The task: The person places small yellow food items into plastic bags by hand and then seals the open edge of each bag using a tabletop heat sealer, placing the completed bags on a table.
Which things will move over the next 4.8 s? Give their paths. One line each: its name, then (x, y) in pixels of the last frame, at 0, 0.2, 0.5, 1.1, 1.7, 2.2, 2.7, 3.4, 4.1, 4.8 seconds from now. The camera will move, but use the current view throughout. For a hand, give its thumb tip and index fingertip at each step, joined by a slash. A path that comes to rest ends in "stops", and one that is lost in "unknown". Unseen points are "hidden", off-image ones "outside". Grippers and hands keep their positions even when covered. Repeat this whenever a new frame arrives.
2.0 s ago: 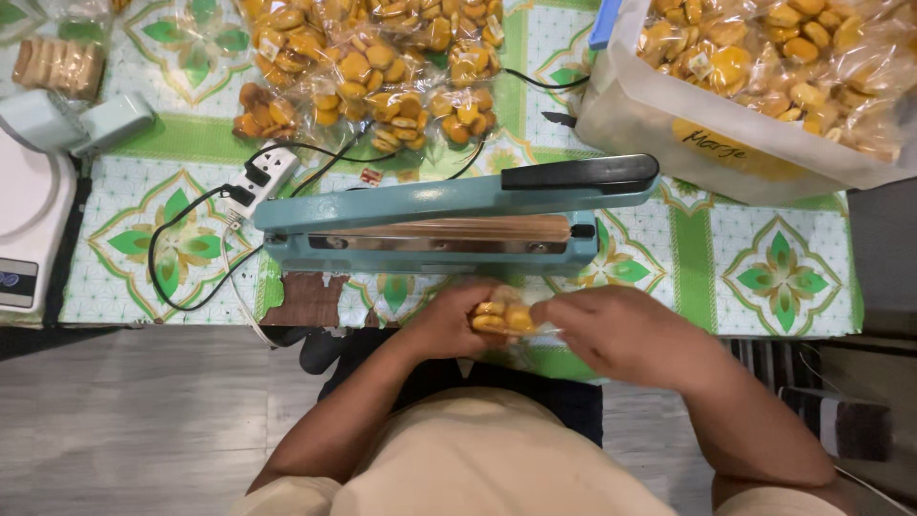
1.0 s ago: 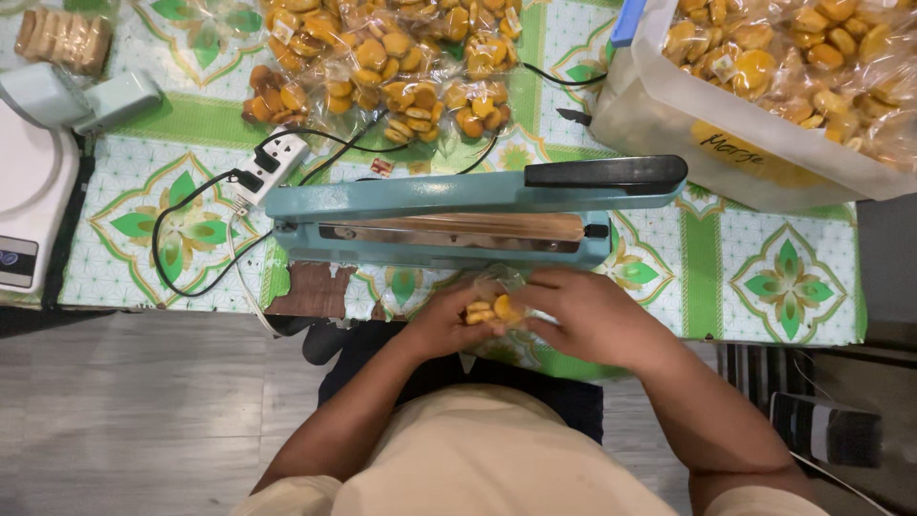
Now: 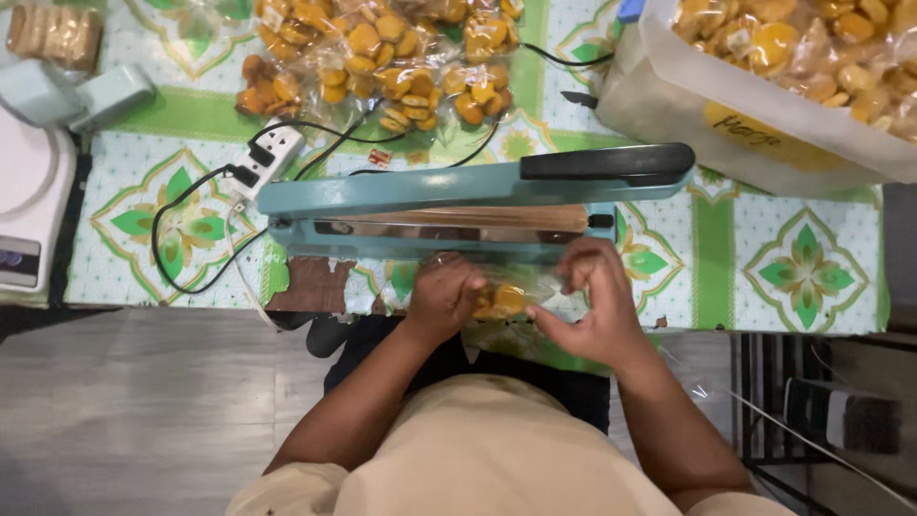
teal heat sealer with black handle: (466, 191) (466, 191) (466, 191) (484, 183) (469, 205) (469, 206) (464, 208) (463, 209) (465, 208) (472, 195)
clear bag of yellow biscuits: (502, 300) (497, 303) (501, 275) (498, 270) (497, 270) (498, 272) (497, 272) (500, 271) (501, 271) (447, 113)
left hand: (483, 281)/(479, 283) (470, 286)/(484, 281) (494, 289)/(504, 280) (489, 266)/(507, 289) (485, 268)/(503, 288) (489, 275)/(505, 289) (499, 304)/(468, 258) (505, 307)/(491, 261) (505, 307)/(493, 261) (447, 232)/(430, 190)
right hand: (525, 309)/(558, 278) (519, 296)/(527, 278) (526, 234)/(527, 223) (642, 160)/(646, 151) (577, 177)/(591, 188) (585, 177)/(592, 195) (584, 178)/(590, 197) (585, 178)/(590, 197) (586, 177)/(591, 193) (809, 137)/(840, 117)

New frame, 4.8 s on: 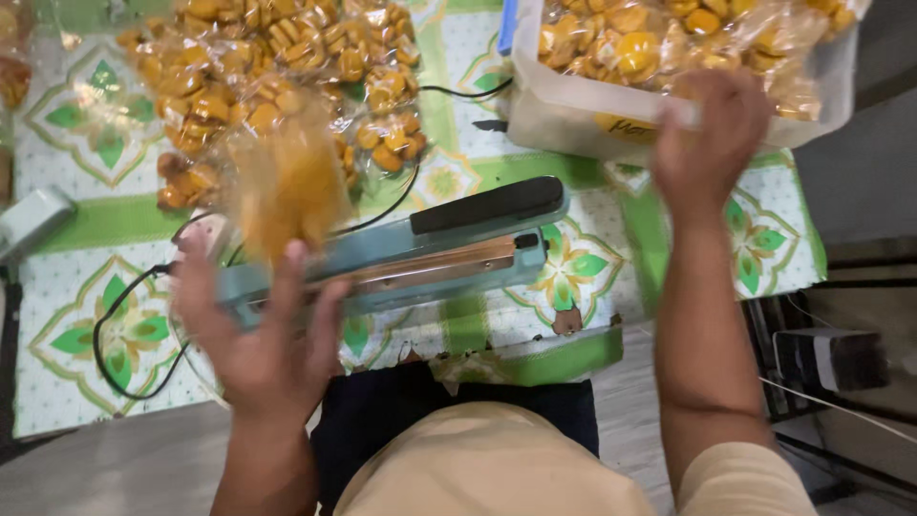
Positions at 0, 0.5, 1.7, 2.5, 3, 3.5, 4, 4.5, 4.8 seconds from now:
clear bag of yellow biscuits: hidden (725, 9) (450, 321) (454, 327) (452, 308) (447, 294) (447, 298) stops
left hand: (330, 297)/(290, 266) (397, 343)/(380, 316) (440, 354)/(431, 305) (448, 357)/(437, 310) (441, 332)/(439, 304) (395, 298)/(434, 297) (418, 301)/(441, 298) (424, 307)/(438, 299) (422, 308)/(438, 301)
right hand: (671, 114)/(689, 92) outside (471, 362)/(461, 335) (472, 363)/(458, 342) (456, 277)/(456, 265) (553, 127)/(539, 121) (463, 241)/(481, 217) stops

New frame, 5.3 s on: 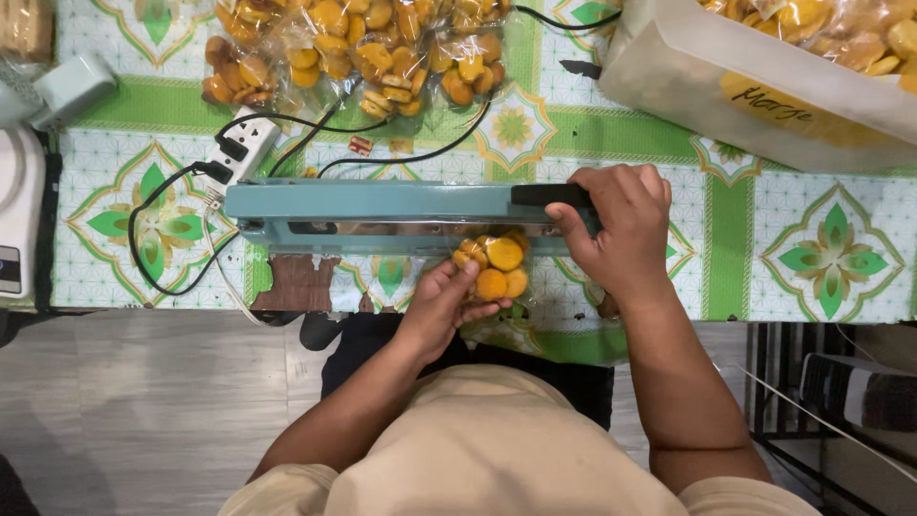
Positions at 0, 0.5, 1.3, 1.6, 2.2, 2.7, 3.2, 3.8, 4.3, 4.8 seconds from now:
clear bag of yellow biscuits: (491, 265) (492, 254) (168, 48) stops
clear bag of yellow biscuits: hidden hidden hidden outside (505, 305) (486, 297) (479, 320) (481, 307) (480, 305) (483, 261)
left hand: (471, 262)/(493, 263) (469, 260)/(488, 262) (426, 320)/(409, 230) (498, 362)/(505, 272) (532, 323)/(523, 255) (513, 307)/(501, 250) (485, 343)/(500, 296) (491, 332)/(499, 278) (442, 277)/(495, 266) (483, 276)/(494, 268)
right hand: (544, 207)/(574, 186) (586, 206)/(593, 153) outside outside (508, 286)/(512, 265) (481, 319)/(476, 295) (572, 338)/(546, 321) (518, 297)/(511, 281) (513, 259)/(516, 250) (663, 188)/(685, 152)

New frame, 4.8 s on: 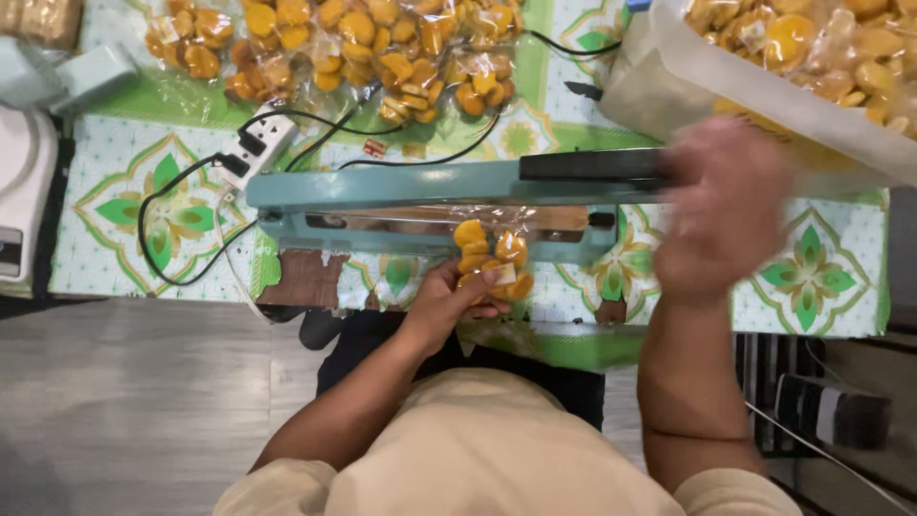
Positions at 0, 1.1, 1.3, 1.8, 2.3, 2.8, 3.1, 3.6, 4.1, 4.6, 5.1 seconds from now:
teal heat sealer with black handle: (461, 186) (457, 206) (455, 205) (452, 205) (468, 193) stops
clear bag of yellow biscuits: (491, 261) (494, 264) (495, 263) (494, 262) (496, 262) outside hidden hidden hidden hidden hidden
clear bag of yellow biscuits: hidden hidden hidden hidden hidden hidden hidden (898, 42) (537, 338) (493, 279) (483, 268)
left hand: (490, 276)/(498, 271) (494, 299)/(475, 250) (494, 299)/(482, 254) (495, 296)/(488, 252) (492, 300)/(487, 266) (404, 219)/(371, 166) (427, 266)/(416, 228) (473, 315)/(474, 278) (530, 375)/(557, 308) (507, 293)/(500, 264) (484, 267)/(491, 263)
right hand: (672, 191)/(693, 158) (592, 212)/(600, 201) (592, 211)/(601, 201) (591, 211)/(599, 200) (633, 270)/(660, 203) (829, 74)/(856, 38) (817, 68)/(827, 19) outside (587, 323)/(558, 307) (534, 234)/(538, 229) (653, 204)/(650, 181)

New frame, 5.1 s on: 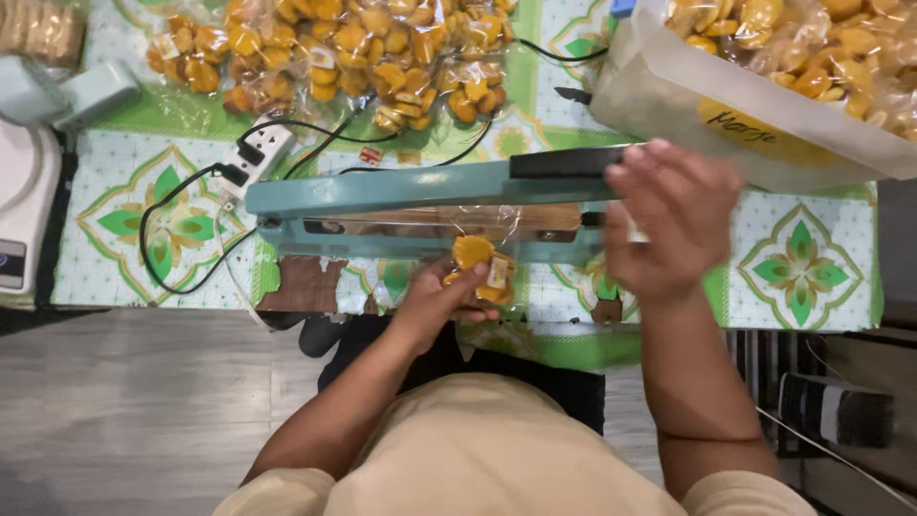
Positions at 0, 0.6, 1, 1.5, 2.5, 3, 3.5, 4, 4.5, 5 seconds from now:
teal heat sealer with black handle: (458, 188) (463, 207) (460, 207) (456, 205) (467, 189) stops
clear bag of yellow biscuits: (480, 269) (479, 272) (481, 272) (481, 270) (396, 134) hidden hidden hidden hidden hidden
clear bag of yellow biscuits: hidden hidden hidden hidden hidden hidden outside (544, 330) (511, 310) (494, 298)
left hand: (481, 269)/(488, 265) (477, 286)/(450, 257) (492, 305)/(482, 256) (491, 305)/(480, 255) (439, 228)/(402, 178) (444, 285)/(425, 246) (485, 324)/(483, 281) (559, 345)/(563, 269) (525, 338)/(537, 291) (489, 314)/(499, 270)
right hand: (643, 202)/(640, 179) (587, 213)/(591, 214) (589, 213)/(595, 217) (592, 213)/(597, 216) (819, 28)/outside outside outside (553, 319)/(553, 308) (564, 357)/(523, 308) (557, 310)/(545, 300)

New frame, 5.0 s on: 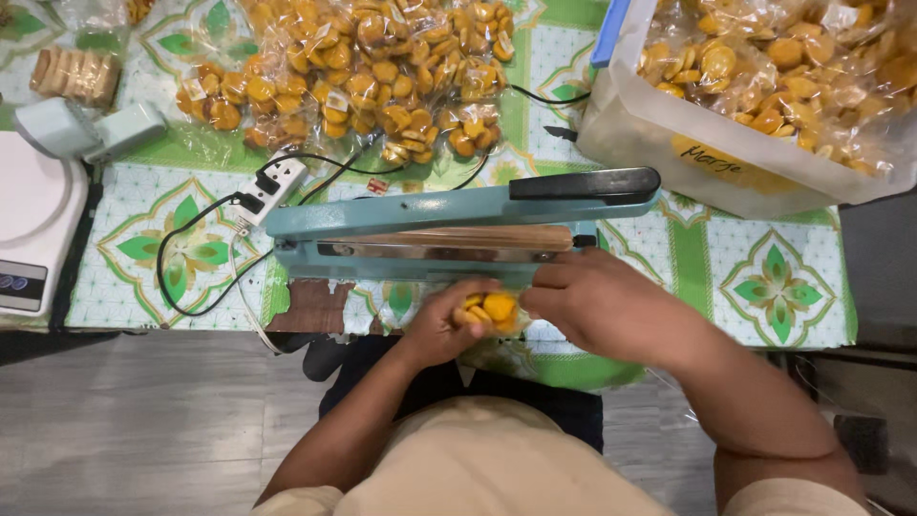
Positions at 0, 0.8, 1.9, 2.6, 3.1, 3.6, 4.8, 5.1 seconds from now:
teal heat sealer with black handle: (461, 211) (461, 211) (461, 211) (461, 211) (456, 227) (453, 231) (471, 213) (474, 215)
clear bag of yellow biscuits: (489, 311) (503, 305) (503, 305) (483, 285) (480, 287) (478, 290) (482, 295) (414, 290)
left hand: (484, 328)/(492, 287) (502, 327)/(498, 281) (478, 299)/(481, 287) (477, 300)/(483, 284) (463, 293)/(479, 288) (478, 315)/(453, 270) (484, 318)/(487, 297) (440, 307)/(423, 267)
right hand: (548, 319)/(536, 310) (552, 314)/(545, 302) (516, 317)/(530, 282) (531, 205)/(542, 193) (574, 225)/(578, 227) (574, 231)/(581, 237) (606, 259)/(641, 217) (736, 188)/(767, 173)

